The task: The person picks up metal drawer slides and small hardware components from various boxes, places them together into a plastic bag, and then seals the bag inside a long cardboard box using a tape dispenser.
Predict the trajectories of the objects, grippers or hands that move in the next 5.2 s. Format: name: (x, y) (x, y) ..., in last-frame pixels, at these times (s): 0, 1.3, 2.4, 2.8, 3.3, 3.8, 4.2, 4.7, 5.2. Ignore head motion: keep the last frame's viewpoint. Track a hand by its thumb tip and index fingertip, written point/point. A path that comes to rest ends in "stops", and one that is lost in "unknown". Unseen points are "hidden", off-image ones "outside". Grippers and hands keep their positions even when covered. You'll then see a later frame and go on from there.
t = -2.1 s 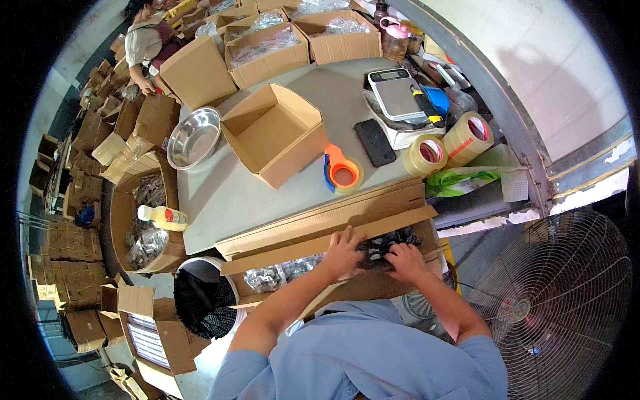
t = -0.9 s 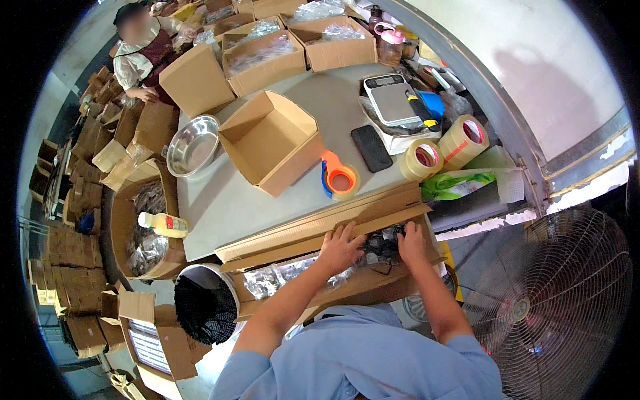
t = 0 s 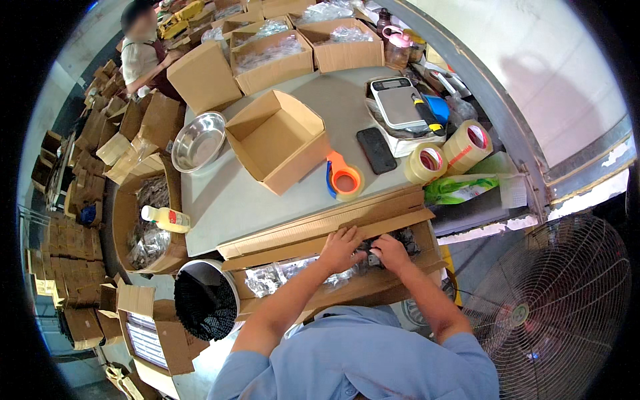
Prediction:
long narrow cardboard box: (320, 255) (320, 256) (322, 265) (321, 268) (325, 265) (335, 261) (331, 265) (309, 269) (312, 270)
orange and blue tape dispenser: (343, 177) (343, 177) (343, 177) (343, 175) (395, 236) (405, 292) (402, 312) (260, 275) (271, 331)
left hand: (361, 252)/(363, 234) (355, 247)/(358, 233) (365, 278)/(372, 252) (369, 275)/(377, 252) (379, 271)/(385, 248) (385, 267)/(384, 248) (395, 262)/(402, 238) (282, 296)/(285, 277) (283, 296)/(283, 278)
right hand: (374, 253)/(376, 248) (388, 254)/(389, 253) (367, 238)/(367, 213) (348, 193)/(350, 174) (392, 227)/(392, 220) (405, 283)/(404, 275) (398, 305)/(399, 293) (279, 273)/(282, 260) (287, 310)/(291, 300)

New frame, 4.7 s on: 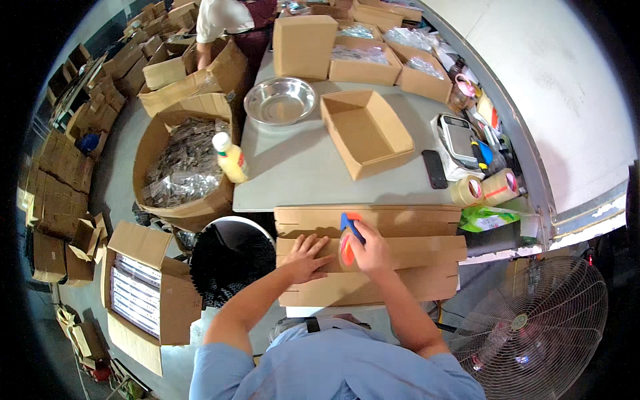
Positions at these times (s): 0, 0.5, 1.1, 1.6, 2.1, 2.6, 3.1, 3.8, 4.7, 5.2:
long narrow cardboard box: (362, 253) (365, 255) (367, 254) (358, 264) (357, 265) (353, 264) (359, 256) (369, 264) (369, 263) (379, 260)
orange and blue tape dispenser: (350, 240) (340, 301) (407, 248) (390, 282) (390, 282) (390, 282) (396, 269) (308, 280) (356, 265) (432, 253)
left hand: (325, 276)/(334, 256) (326, 276)/(331, 258) (347, 267)/(351, 236) (312, 254)/(282, 260) (310, 258)/(300, 261) (309, 257)/(306, 258) (310, 255)/(297, 255) (286, 255)/(298, 255) (315, 253)/(297, 250) (382, 273)/(394, 240)
right hand: (351, 247)/(351, 236) (341, 286)/(343, 279) (381, 271)/(385, 251) (303, 244)/(292, 242) (296, 251)/(301, 247) (284, 242)/(293, 240) (396, 272)/(397, 257) (337, 266)/(319, 251) (375, 264)/(356, 254) (440, 253)/(435, 235)

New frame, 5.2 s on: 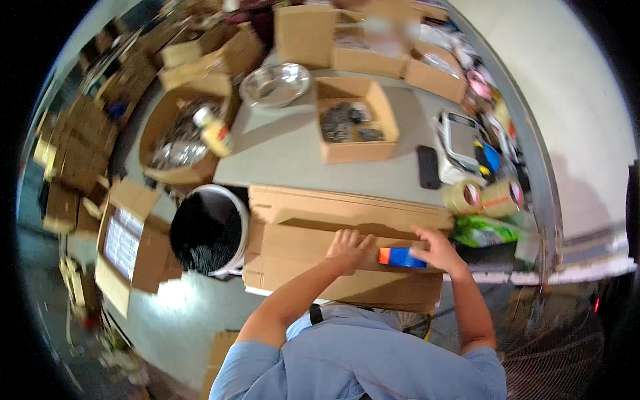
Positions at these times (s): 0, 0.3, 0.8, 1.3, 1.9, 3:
long narrow cardboard box: (350, 254) (349, 270) (346, 270) (338, 272) (336, 276) (351, 264)
orange and blue tape dispenser: (402, 257) (371, 278) (371, 278) (371, 278) (363, 279) (443, 254)
left hand: (352, 269)/(369, 235) (322, 279)/(336, 251) (404, 272)/(420, 249) (401, 272)/(402, 260) (404, 267)/(397, 266) (405, 291)/(406, 269)
right hand: (416, 259)/(413, 238) (423, 286)/(436, 283) (400, 272)/(412, 268) (399, 275)/(404, 277) (366, 286)/(367, 275) (432, 262)/(441, 263)

